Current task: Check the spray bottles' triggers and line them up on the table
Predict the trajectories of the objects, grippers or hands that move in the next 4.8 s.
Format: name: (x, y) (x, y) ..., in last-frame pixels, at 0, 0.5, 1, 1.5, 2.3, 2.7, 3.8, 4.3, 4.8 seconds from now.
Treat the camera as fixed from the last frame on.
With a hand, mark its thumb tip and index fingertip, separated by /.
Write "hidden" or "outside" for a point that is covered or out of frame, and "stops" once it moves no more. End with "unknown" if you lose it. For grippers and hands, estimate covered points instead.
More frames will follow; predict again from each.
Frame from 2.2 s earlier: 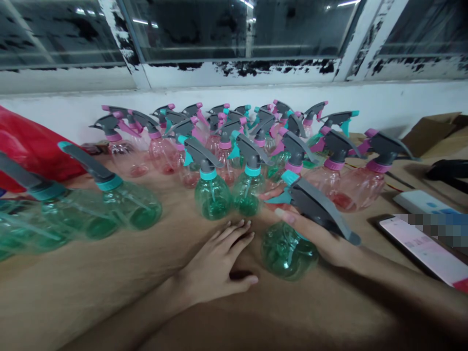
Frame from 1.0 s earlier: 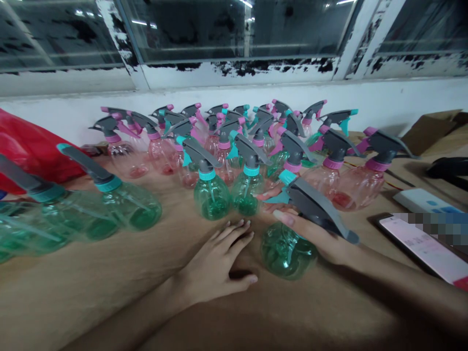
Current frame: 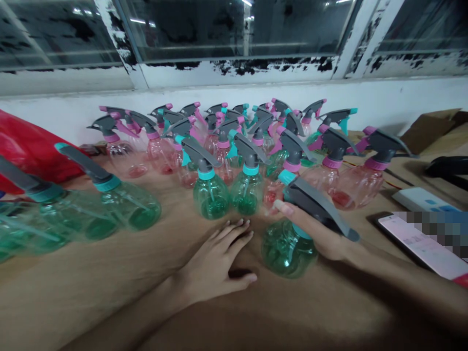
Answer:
right hand: (275, 208)/(271, 212) (274, 210)/(259, 191) (272, 209)/(259, 191) (273, 209)/(260, 183) (272, 208)/(258, 192) unknown

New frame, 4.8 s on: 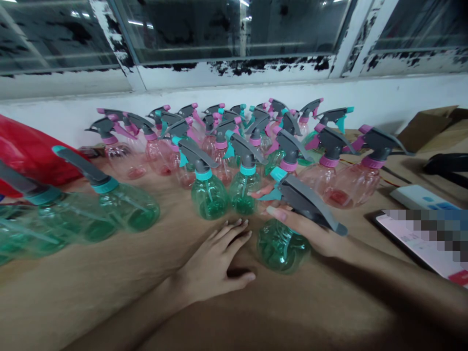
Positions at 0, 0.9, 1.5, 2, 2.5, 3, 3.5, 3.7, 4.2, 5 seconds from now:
green spray bottle with grey and teal trigger: (286, 233) (289, 234) (286, 232) (285, 232) (286, 232) (285, 232) (286, 237) (285, 239) (202, 268) (165, 212)
left hand: (252, 278)/(252, 234) (252, 278)/(252, 234) (252, 278)/(252, 234) (252, 278)/(253, 233) (252, 278)/(253, 234) (252, 278)/(254, 234) (251, 278)/(253, 235) (255, 281)/(254, 234) (221, 298)/(193, 246) (167, 231)/(149, 211)
right hand: (269, 213)/(254, 191) (271, 205)/(267, 213) (269, 208)/(256, 185) (270, 208)/(256, 184) (270, 207)/(261, 195) (269, 207)/(255, 195) (270, 216)/(255, 202) (267, 217)/(252, 195) (153, 273)/(152, 234) (169, 217)/(181, 201)

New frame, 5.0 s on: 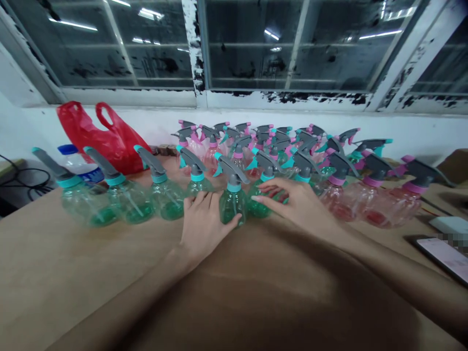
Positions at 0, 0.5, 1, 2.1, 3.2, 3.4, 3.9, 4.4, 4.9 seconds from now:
green spray bottle with grey and teal trigger: (233, 199) (231, 189) stops
green spray bottle with grey and teal trigger: (262, 192) (262, 189) (262, 196) (337, 248) (335, 235) stops
left hand: (238, 213)/(224, 195) (233, 201)/(224, 182) (242, 212)/(235, 189) (356, 285)/(335, 228) (304, 267)/(300, 229) stops
right hand: (257, 198)/(258, 189) (264, 161)/(270, 152) (266, 164)/(262, 152) (356, 226)/(347, 216) (340, 208)/(317, 195) (337, 208)/(318, 197) (337, 207)/(320, 199) (341, 205)/(325, 207) (339, 208)/(316, 199)

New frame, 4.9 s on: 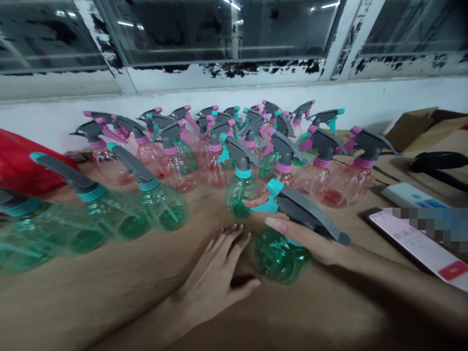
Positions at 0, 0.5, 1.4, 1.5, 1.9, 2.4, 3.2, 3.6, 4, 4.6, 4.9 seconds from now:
right hand: (266, 223)/(247, 208) (267, 224)/(248, 206) (268, 225)/(248, 202) (267, 226)/(248, 202) (268, 225)/(250, 210) (270, 226)/(250, 221) (272, 226)/(251, 211) (272, 226)/(250, 206) (272, 228)/(250, 202) (283, 229)/(256, 213) (269, 219)/(267, 225)

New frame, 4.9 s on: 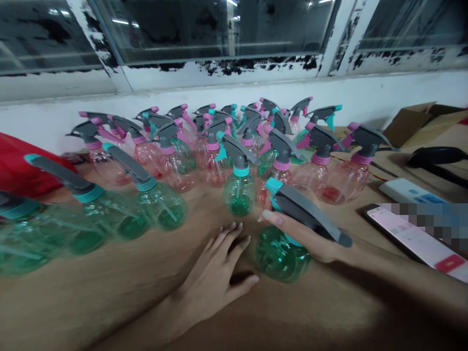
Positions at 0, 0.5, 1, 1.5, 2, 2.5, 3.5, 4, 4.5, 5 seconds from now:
right hand: (266, 217)/(265, 223) (267, 222)/(246, 202) (268, 221)/(249, 201) (266, 223)/(248, 195) (266, 222)/(248, 198) (271, 221)/(270, 223) (269, 226)/(250, 200) (270, 226)/(250, 199) (268, 222)/(261, 216) (269, 226)/(255, 208)

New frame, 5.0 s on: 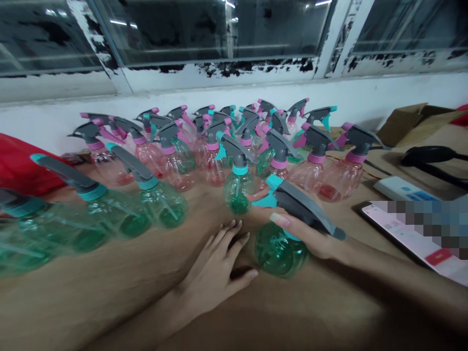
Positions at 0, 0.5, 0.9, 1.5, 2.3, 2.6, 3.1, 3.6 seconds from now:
green spray bottle with grey and teal trigger: (283, 238) (284, 242) (281, 244) (202, 209) (199, 191) stops
green spray bottle with grey and teal trigger: (238, 184) (238, 184) (238, 184) (238, 184) (238, 184) (238, 184) (238, 185) (298, 244)
left hand: (253, 273)/(248, 236) (252, 270)/(247, 235) (240, 277)/(238, 242) (193, 304)/(199, 274) (211, 265)/(215, 242) (231, 223)/(223, 200) (246, 193)/(223, 178) (303, 266)/(273, 232)
right hand: (266, 220)/(252, 204) (265, 239)/(270, 218) (281, 263)/(288, 225) (193, 216)/(206, 190) (210, 215)/(215, 180) (262, 226)/(255, 208) (298, 216)/(293, 207) (287, 235)/(282, 188)

